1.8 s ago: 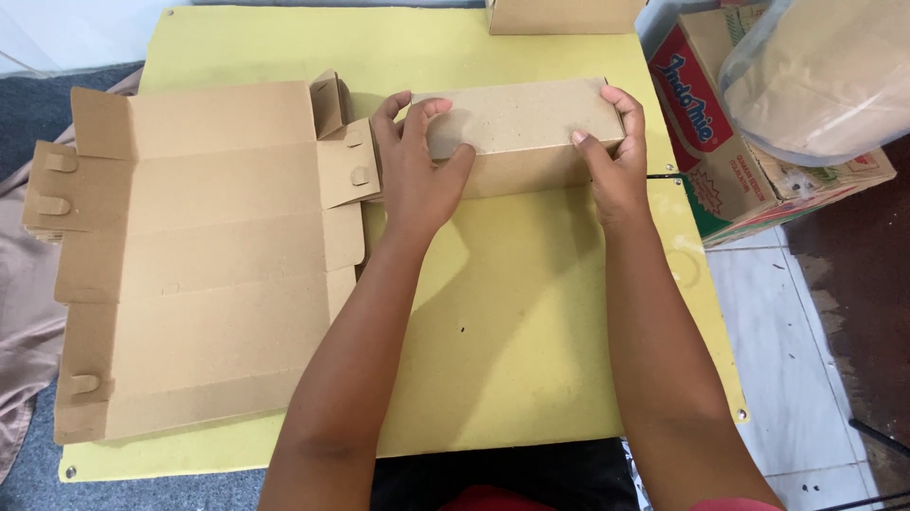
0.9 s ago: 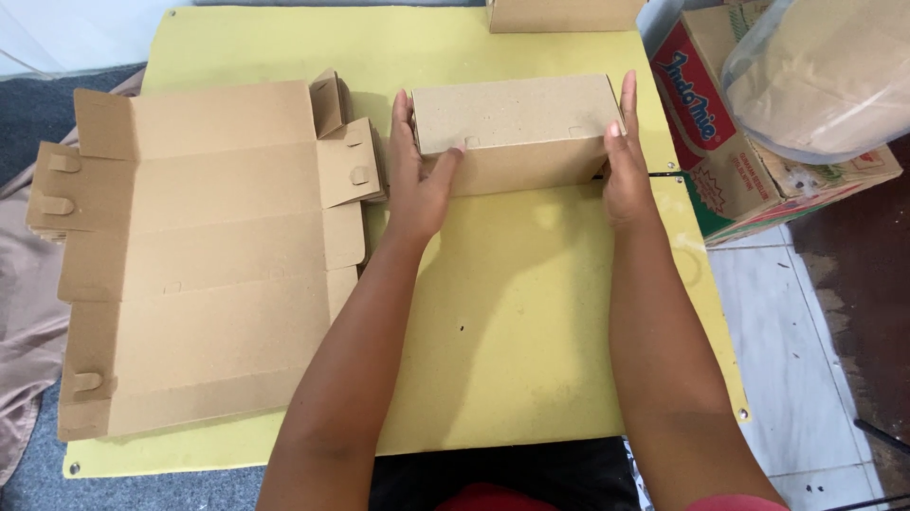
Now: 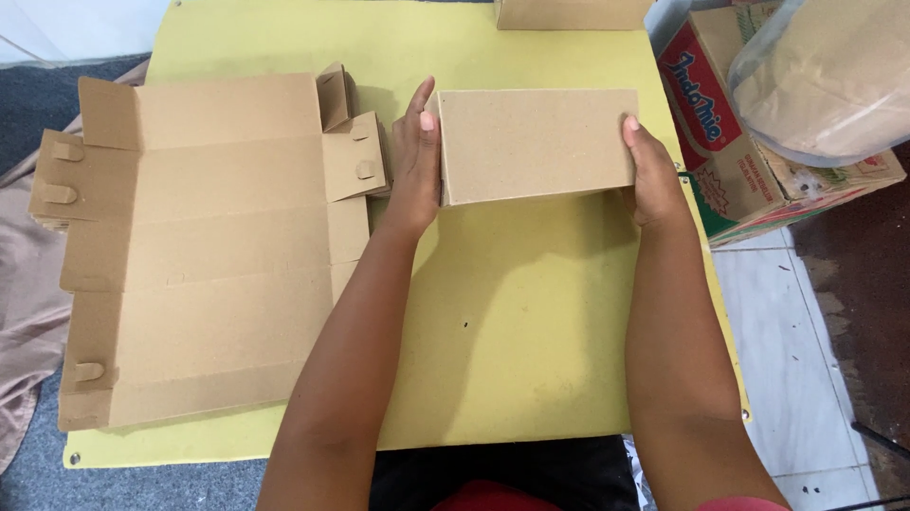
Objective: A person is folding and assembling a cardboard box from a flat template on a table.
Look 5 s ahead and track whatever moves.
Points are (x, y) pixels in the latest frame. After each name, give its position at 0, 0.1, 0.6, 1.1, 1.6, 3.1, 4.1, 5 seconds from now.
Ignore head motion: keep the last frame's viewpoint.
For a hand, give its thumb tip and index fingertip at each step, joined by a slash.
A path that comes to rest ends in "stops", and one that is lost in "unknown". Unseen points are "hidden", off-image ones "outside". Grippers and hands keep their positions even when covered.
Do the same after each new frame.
folded brown cardboard box: (536, 145) (534, 145) (531, 116) (538, 110) (524, 114) (533, 144) (522, 138) (483, 97)
left hand: (420, 116)/(428, 81) (430, 116)/(440, 87) (427, 126)/(418, 102) (437, 126)/(429, 102) (461, 144)/(461, 114) (504, 180)/(495, 136) (465, 153)/(419, 116) (522, 174)/(438, 107)
right hand: (629, 118)/(610, 117) (628, 115)/(603, 120) (628, 119)/(638, 82) (664, 113)/(646, 100) (579, 140)/(590, 104) (574, 172)/(598, 100) (621, 131)/(621, 92) (525, 162)/(543, 99)

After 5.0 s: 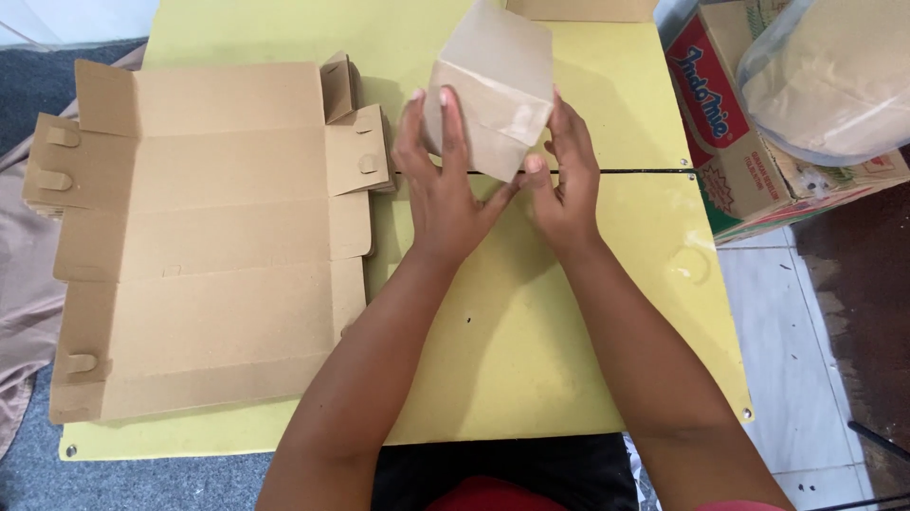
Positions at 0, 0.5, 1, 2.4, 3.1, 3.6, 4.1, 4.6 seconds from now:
folded brown cardboard box: (492, 88) (527, 85) (513, 93) (500, 93) (512, 84) (509, 93) stops
left hand: (529, 169)/(446, 98) (495, 161)/(473, 103) (483, 151)/(468, 103) (476, 146)/(454, 108) (500, 152)/(451, 109) (481, 141)/(464, 107) (493, 150)/(485, 118) (492, 151)/(484, 118)
right hand: (535, 156)/(554, 92) (578, 133)/(557, 111) (554, 145)/(597, 85) (543, 147)/(558, 97) (511, 155)/(516, 128) (528, 153)/(533, 120) (547, 152)/(539, 161) (550, 149)/(538, 171)

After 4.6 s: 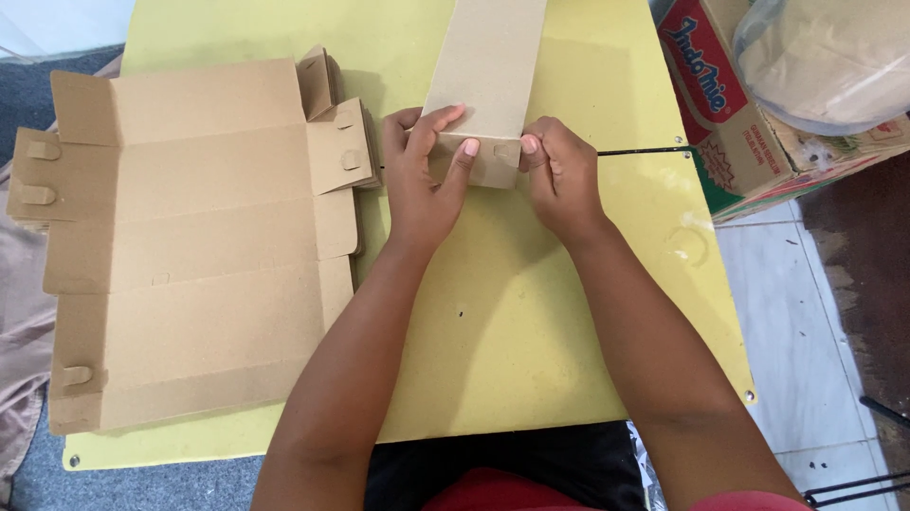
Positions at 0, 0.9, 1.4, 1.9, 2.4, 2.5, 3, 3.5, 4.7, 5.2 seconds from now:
folded brown cardboard box: (486, 85) (535, 108) (533, 108) (504, 123) (497, 89) (502, 84) (518, 100) (521, 82) (530, 71) (530, 54)
left hand: (471, 140)/(460, 105) (418, 121)/(423, 78) (418, 125)/(403, 67) (393, 120)/(384, 76) (383, 111)/(365, 79) (377, 108)/(361, 81) (394, 118)/(401, 92) (414, 125)/(415, 94) (417, 118)/(403, 94) (424, 116)/(407, 107)
right hand: (532, 133)/(521, 158) (632, 88)/(662, 46) (663, 89)/(655, 105) (626, 100)/(622, 119) (628, 107)/(618, 117) (630, 108)/(626, 113) (636, 103)/(638, 90) (645, 101)/(621, 100) (636, 88)/(656, 63) (641, 85)/(649, 68)

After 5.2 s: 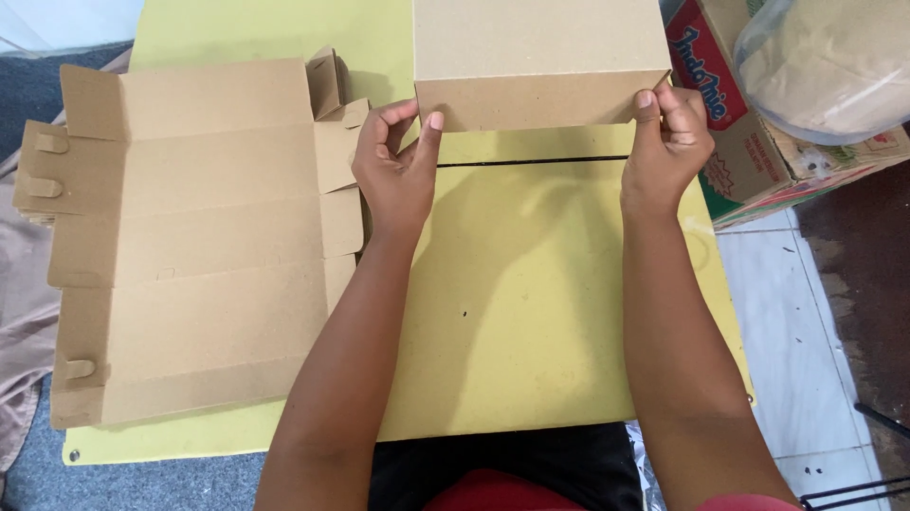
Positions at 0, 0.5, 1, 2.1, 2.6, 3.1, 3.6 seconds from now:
folded brown cardboard box: (539, 60) (530, 75) (534, 76) (521, 105) (526, 103) (524, 96) (529, 83)
left hand: (434, 118)/(417, 109) (396, 111)/(404, 142) (404, 122)/(410, 110) (442, 130)/(429, 99) (449, 139)/(426, 114) (437, 138)/(430, 134) (452, 156)/(439, 139)
right hand: (646, 92)/(654, 76) (691, 100)/(648, 127) (651, 119)/(649, 104) (617, 102)/(610, 107) (618, 105)/(625, 111) (624, 110)/(628, 110) (590, 128)/(632, 90)

